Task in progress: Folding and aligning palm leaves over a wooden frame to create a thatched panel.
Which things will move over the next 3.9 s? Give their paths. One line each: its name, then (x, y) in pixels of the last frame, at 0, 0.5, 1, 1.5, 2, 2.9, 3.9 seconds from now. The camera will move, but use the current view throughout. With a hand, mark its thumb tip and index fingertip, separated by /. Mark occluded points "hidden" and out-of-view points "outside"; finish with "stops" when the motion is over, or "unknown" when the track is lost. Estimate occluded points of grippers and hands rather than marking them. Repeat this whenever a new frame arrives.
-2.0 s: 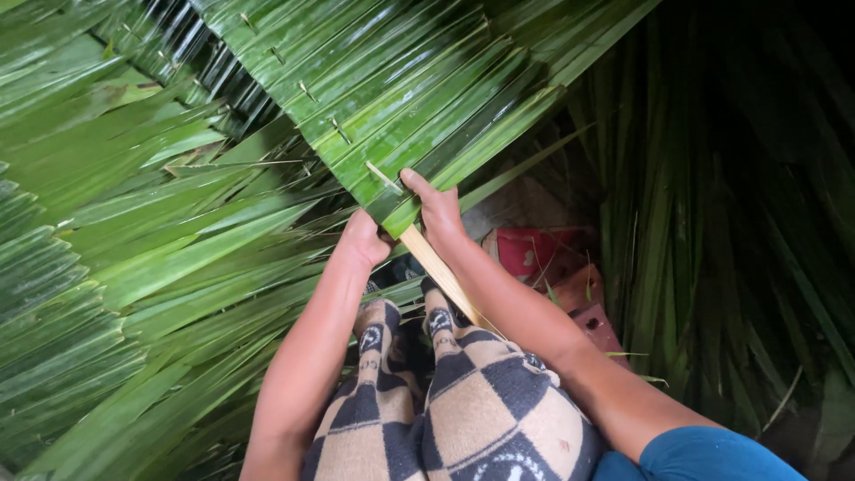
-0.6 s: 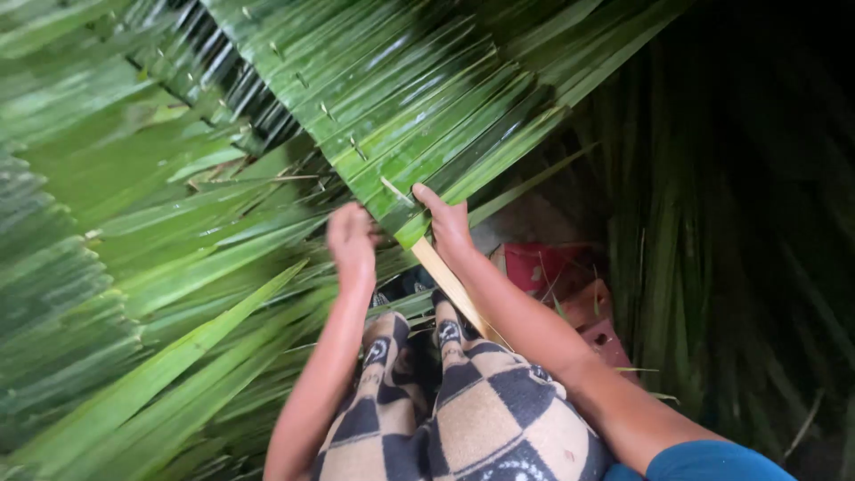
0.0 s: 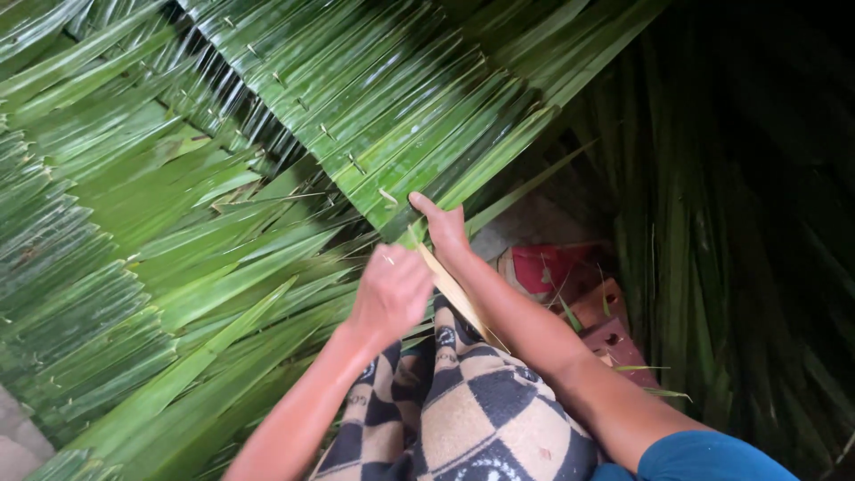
thatched palm panel on wooden slat: (363, 110) (367, 86) (380, 91) (364, 87) (349, 108) (316, 115) (317, 124)
thin stitching strip: (412, 237) (383, 232) (355, 228) (334, 244) hidden hidden (405, 194)
left hand: (432, 273)/(423, 287) (436, 252)/(426, 222) (376, 236)/(401, 264) (401, 236)/(374, 230) (393, 231)/(412, 222) (373, 258)/(355, 236) (404, 234)/(402, 238)
right hand: (423, 213)/(444, 201) (412, 201)/(429, 190) (414, 197)/(433, 184) (436, 201)/(444, 206) (392, 250)/(401, 275) (510, 210)/(542, 171) (380, 180)/(369, 183)

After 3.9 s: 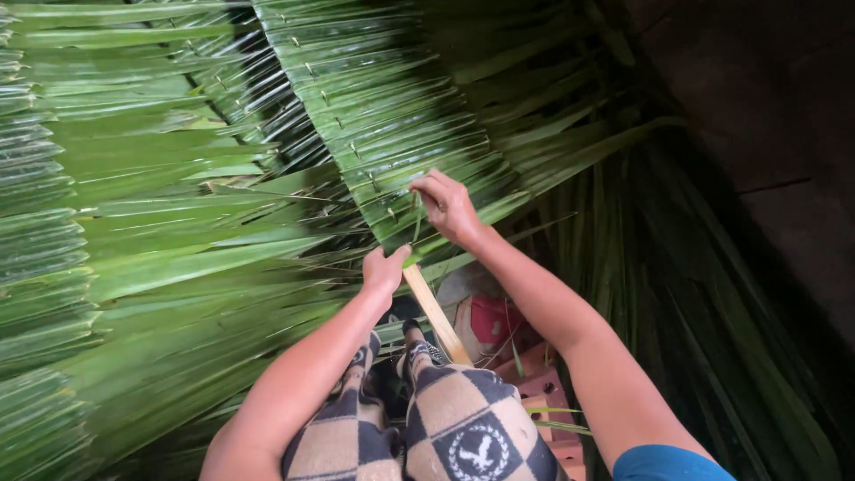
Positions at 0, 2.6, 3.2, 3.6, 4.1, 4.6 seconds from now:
thatched palm panel on wooden slat: (374, 134) outside stops
right hand: (417, 189)/(408, 188) (657, 424)/(654, 415) outside outside outside outside

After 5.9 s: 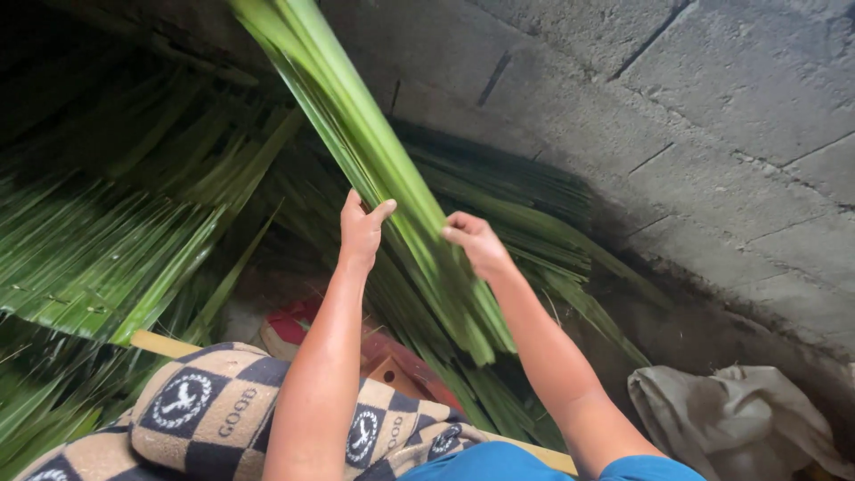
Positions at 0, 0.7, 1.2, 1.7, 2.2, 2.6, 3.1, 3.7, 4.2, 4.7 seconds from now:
light green palm leaves: (381, 174) (356, 163) (331, 158) (145, 115) (100, 238) (92, 217) (110, 235) (165, 322) (160, 328) (157, 321)
left hand: (393, 201)/(379, 187) (353, 178)/(347, 179) (329, 168)/(319, 166) (233, 148)/(204, 158) outside (38, 235)/(38, 209) (75, 250)/(71, 231) (139, 333)/(136, 338) (128, 339)/(124, 348) (128, 338)/(127, 347)
right hand: (446, 230)/(444, 226) (421, 172)/(419, 172) (369, 162)/(364, 156) (333, 242)/(338, 250) (127, 198)/(138, 174) (73, 197)/(81, 178) (79, 212)/(87, 201) (178, 274)/(196, 260) (164, 283)/(181, 269) (159, 272)/(178, 261)

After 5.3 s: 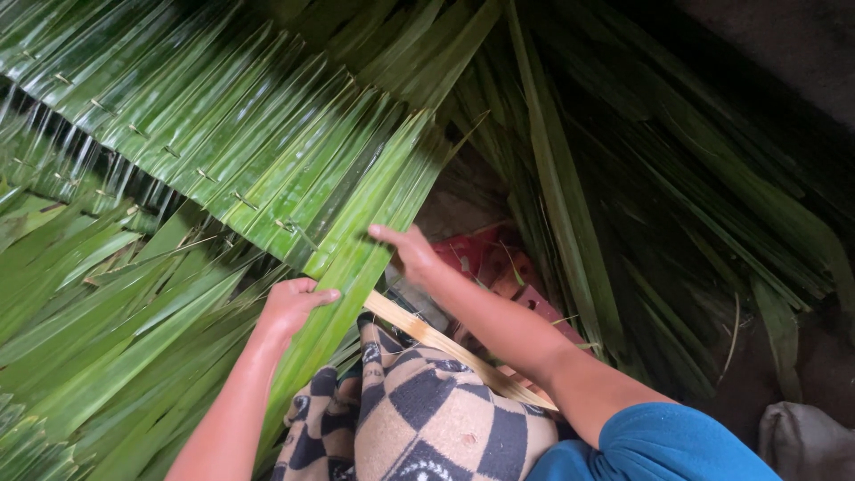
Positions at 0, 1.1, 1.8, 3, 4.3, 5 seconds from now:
thatched palm panel on wooden slat: (227, 134) (227, 134) (274, 146) (263, 157) (278, 150) (278, 152)
light green palm leaves: (347, 267) (347, 272) (380, 216) (385, 206) (389, 195) (387, 197)
left hand: (334, 296)/(325, 301) (319, 301)/(305, 286) (371, 283)/(354, 283) (367, 263)/(354, 259) (325, 272)/(323, 265) (327, 274)/(326, 262)
right hand: (379, 238)/(392, 228) (342, 276)/(356, 255) (374, 266)/(383, 254) (400, 287)/(391, 277) (355, 259)/(365, 237) (355, 251)/(369, 232)

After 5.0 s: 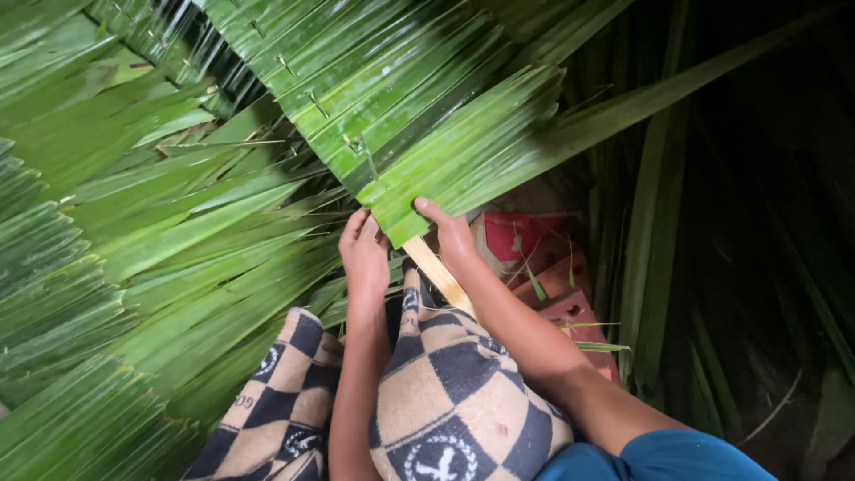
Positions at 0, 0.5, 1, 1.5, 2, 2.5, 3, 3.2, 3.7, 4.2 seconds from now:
left hand: (376, 216)/(378, 203) (370, 209)/(388, 193) (378, 197)/(380, 195) (374, 183)/(382, 184) (376, 219)/(388, 226) (381, 223)/(391, 227) (376, 182)/(376, 183) (380, 178)/(380, 178) (387, 175)/(383, 179) (392, 182)/(382, 185)
right hand: (411, 202)/(430, 185) (416, 204)/(438, 183) (415, 207)/(436, 188) (410, 201)/(429, 185) (409, 197)/(434, 179) (402, 196)/(421, 176) (408, 184)/(434, 168) (407, 173)/(435, 155) (405, 174)/(430, 159) (443, 193)/(453, 190)

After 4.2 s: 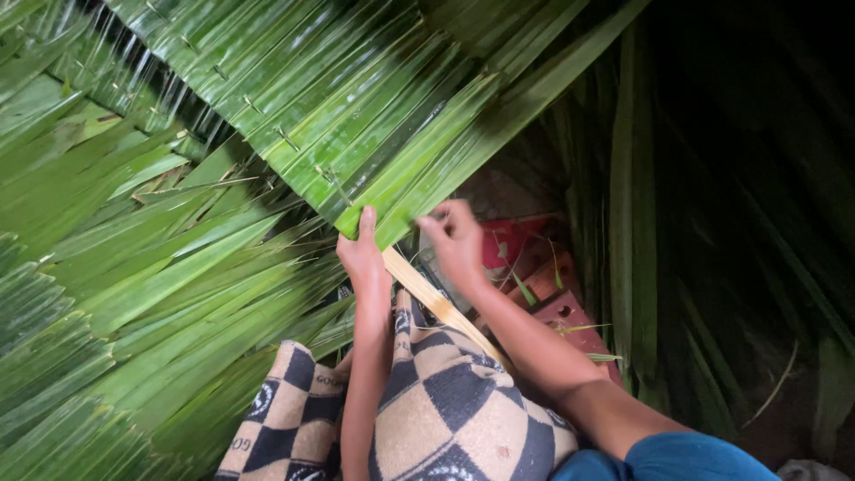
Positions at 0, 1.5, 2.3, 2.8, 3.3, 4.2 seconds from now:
thin stitching strip: (338, 187) (338, 187) (338, 187) (338, 187) (338, 187) (323, 199)
left hand: (367, 210)/(358, 213) (370, 207)/(362, 209) (383, 207)/(373, 209) (374, 207)/(365, 208) (353, 196)/(347, 193) (304, 191)/(315, 185)
right hand: (418, 215)/(428, 212) (438, 159)/(438, 160) (404, 191)/(419, 180) (385, 194)/(406, 180) (383, 183)/(395, 184) (388, 185)/(405, 180)

